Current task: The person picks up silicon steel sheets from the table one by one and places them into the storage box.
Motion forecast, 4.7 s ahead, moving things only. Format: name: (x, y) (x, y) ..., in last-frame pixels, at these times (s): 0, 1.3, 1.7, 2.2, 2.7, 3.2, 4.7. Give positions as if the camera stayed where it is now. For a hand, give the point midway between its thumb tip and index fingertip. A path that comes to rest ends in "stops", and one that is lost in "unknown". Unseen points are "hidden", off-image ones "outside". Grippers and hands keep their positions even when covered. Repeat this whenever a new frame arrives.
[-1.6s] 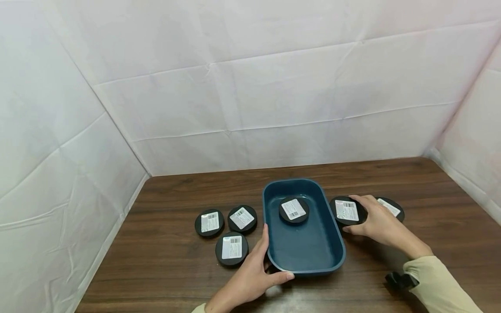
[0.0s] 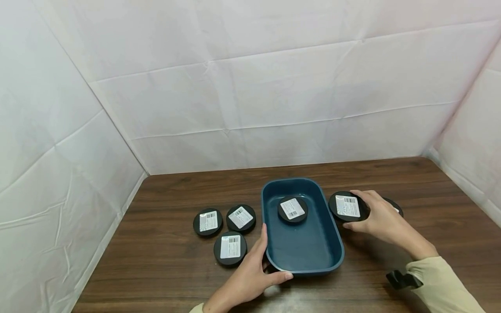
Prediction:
black round silicon steel sheet with white label: (348, 207) (343, 207) (341, 209) (337, 212) (332, 215) (329, 219) (322, 227)
right hand: (344, 205) (340, 206) (338, 208) (334, 209) (329, 213) (326, 216) (320, 225)

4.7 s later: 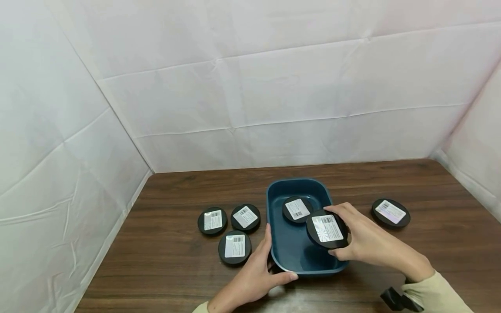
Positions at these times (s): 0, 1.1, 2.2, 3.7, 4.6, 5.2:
black round silicon steel sheet with white label: (327, 229) (320, 234) (313, 232) (310, 231) (308, 233) (307, 234)
right hand: (325, 226) (318, 229) (311, 228) (309, 228) stops

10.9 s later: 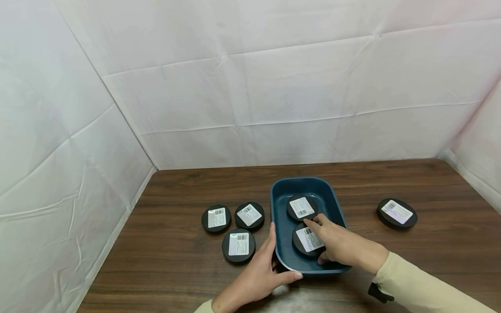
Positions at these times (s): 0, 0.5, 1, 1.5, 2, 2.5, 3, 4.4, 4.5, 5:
right hand: (309, 238) (310, 236) (310, 235) (313, 233) (319, 231) (328, 229) (334, 228) (346, 232) (347, 232) (351, 233)

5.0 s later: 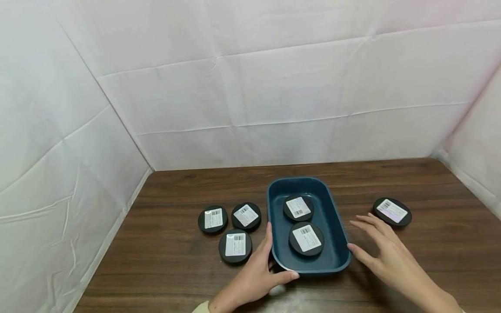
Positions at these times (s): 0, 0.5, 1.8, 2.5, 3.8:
right hand: (347, 232) (350, 232) (360, 230) (366, 227) (377, 222)

